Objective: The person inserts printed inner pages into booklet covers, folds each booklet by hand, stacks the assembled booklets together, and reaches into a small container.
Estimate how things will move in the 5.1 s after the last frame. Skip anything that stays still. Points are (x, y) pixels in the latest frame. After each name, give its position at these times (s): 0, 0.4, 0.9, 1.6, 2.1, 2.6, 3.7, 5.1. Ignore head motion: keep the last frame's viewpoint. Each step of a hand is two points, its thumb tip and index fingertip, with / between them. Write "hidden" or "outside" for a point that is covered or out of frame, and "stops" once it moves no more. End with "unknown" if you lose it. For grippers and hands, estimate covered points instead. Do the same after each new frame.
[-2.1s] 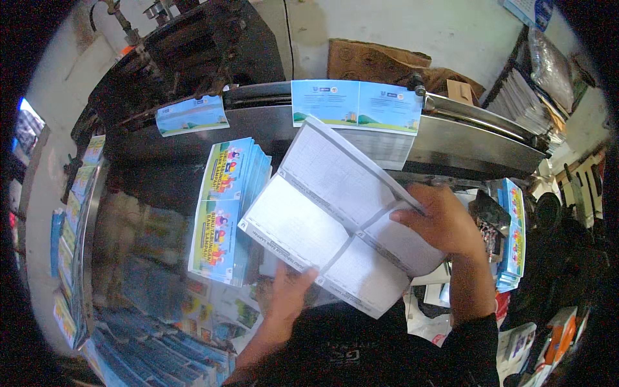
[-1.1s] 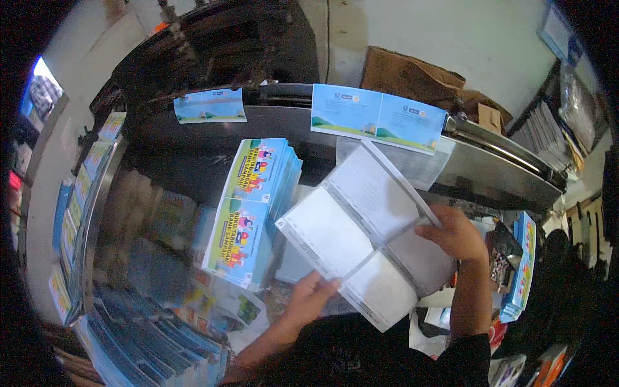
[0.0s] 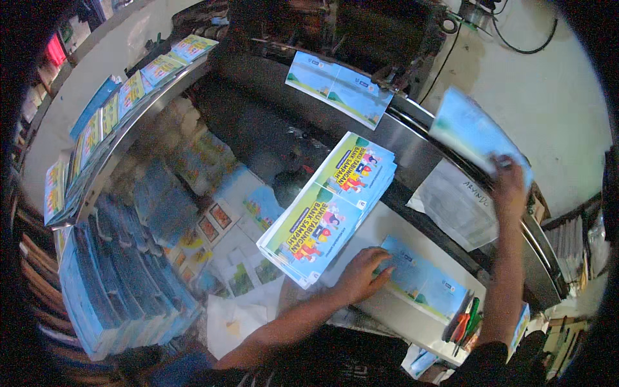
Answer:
blue booklet with white inner pages: (481, 138) (331, 89) stops
blue booklet with white inner pages: (423, 281) (417, 277) (409, 288) (404, 301) (405, 303) (397, 309) (402, 289) (403, 285)
left hand: (388, 272)/(388, 255) (383, 272)/(384, 257) (369, 262)/(372, 251) (353, 278)/(355, 267) (349, 295)/(351, 283) (350, 318)/(353, 307) (374, 348)/(393, 326) (406, 330)/(413, 306)
right hand: (500, 177)/(495, 154) (441, 260)/(445, 242) (386, 326)/(408, 296) (386, 336)/(402, 311) (395, 332)/(403, 313) (384, 340)/(394, 318) (425, 276)/(427, 261) (428, 278)/(432, 258)

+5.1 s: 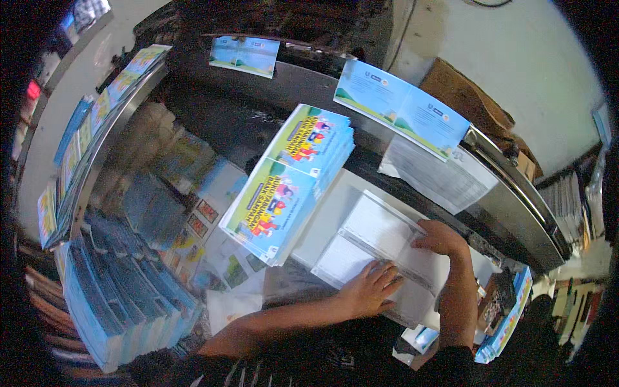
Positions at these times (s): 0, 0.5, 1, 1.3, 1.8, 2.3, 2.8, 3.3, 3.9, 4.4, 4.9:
blue booklet with white inner pages: (387, 256) (385, 259) (385, 258) (424, 206) (435, 130) (443, 132) stops
stack of colorful blue booklets: (290, 179) (290, 179) (290, 179) (290, 179) (290, 179) (287, 178) (285, 177) (290, 175) (293, 174) (385, 226) (400, 260)
left hand: (394, 304)/(399, 278) (394, 303)/(400, 277) (397, 301)/(402, 274) (382, 285)/(384, 258) (313, 311)/(316, 298) (260, 167)/(250, 158) (273, 169)/(259, 161) (274, 171)/(259, 160) (272, 172)/(257, 158) (319, 207)/(305, 177) (399, 261)/(385, 241)
right hand: (413, 247)/(416, 225) (414, 246)/(417, 230) (417, 242)/(422, 226) (476, 196)/(475, 182) (441, 162)/(436, 142) (319, 204)/(326, 196) (296, 190)/(300, 190) (287, 191)/(300, 187) (293, 185)/(303, 180) (397, 246)/(403, 222) (397, 274)/(418, 248)

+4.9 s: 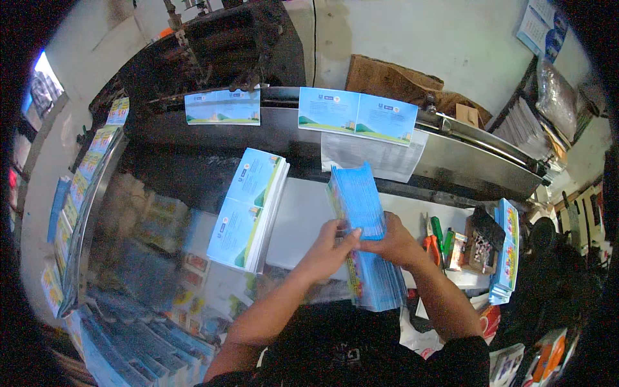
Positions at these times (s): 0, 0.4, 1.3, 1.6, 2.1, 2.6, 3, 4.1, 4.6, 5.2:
stack of colorful blue booklets: (366, 237) (352, 241) (350, 230) (347, 243) (347, 251) (349, 249) (349, 245) (343, 258) (339, 252) (340, 239)
left hand: (356, 233)/(343, 224) (355, 244)/(332, 227) (351, 251)/(358, 215) (335, 259)/(357, 220) (304, 265)/(279, 206) (304, 266)/(274, 217) (291, 248)/(274, 220) (302, 266)/(282, 237) (286, 261)/(263, 233) (297, 226)/(275, 207)
right hand: (358, 245)/(375, 220) (368, 241)/(369, 227) (399, 252)/(428, 222) (399, 274)/(420, 231) (398, 279)/(425, 234) (398, 278)/(427, 234) (408, 265)/(423, 232) (397, 274)/(422, 239) (395, 267)/(422, 234) (400, 233)/(428, 215)

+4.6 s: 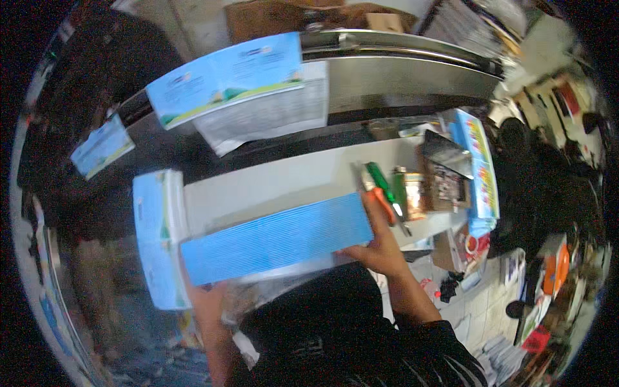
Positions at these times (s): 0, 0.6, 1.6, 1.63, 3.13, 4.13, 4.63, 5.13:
stack of colorful blue booklets: (279, 240) (275, 228) (284, 230) stops
left hand: (226, 275)/(194, 254) (219, 234)/(193, 220) (254, 293)/(222, 273) (266, 302)/(240, 282) (284, 298)/(282, 290) stops
right hand: (341, 248)/(365, 194) (332, 207)/(367, 168) (462, 210)/(465, 203) (465, 208)/(466, 202) (465, 197)/(466, 191) (463, 195)/(469, 187) (414, 212)/(424, 213) (406, 203)/(417, 186)

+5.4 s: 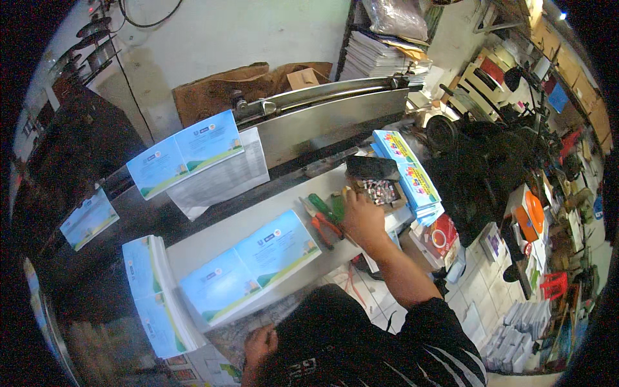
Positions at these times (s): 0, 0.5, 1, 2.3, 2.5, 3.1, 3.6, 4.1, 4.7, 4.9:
small orange cigarette pack: (351, 200) (298, 253) (249, 321) (292, 336) (280, 332) (284, 331) (298, 313) (335, 250) (350, 218) (354, 219)
green lighter: (338, 207) (338, 207) (338, 207) (338, 207) (338, 207) (338, 207) (338, 207) (338, 207) (338, 207) (330, 217)
left hand: (274, 334)/(271, 327) (280, 333)/(268, 318) (267, 327)/(230, 308) (287, 336)/(286, 328) (281, 337)/(273, 325) (288, 334)/(279, 321) (297, 323)/(284, 301) (301, 316)/(285, 295) (296, 329)/(291, 315) (296, 328)/(290, 314)
right hand: (350, 212)/(353, 196) (310, 270)/(315, 235) (280, 332)/(261, 321) (298, 321)/(292, 312) (284, 317)/(278, 307) (285, 320)/(279, 315) (316, 325)/(305, 311) (337, 267)/(350, 251) (337, 206)/(346, 193) (331, 199)/(337, 193)

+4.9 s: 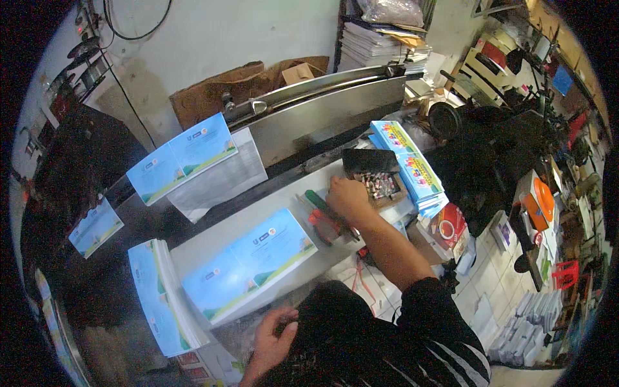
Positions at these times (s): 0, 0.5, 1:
green lighter: (326, 213) (290, 256) (288, 318)
left hand: (295, 324)/(291, 310) (291, 309)/(286, 297) (286, 312)/(279, 303)
right hand: (332, 193)/(339, 187) (291, 243)/(288, 214) (294, 311)/(279, 282)

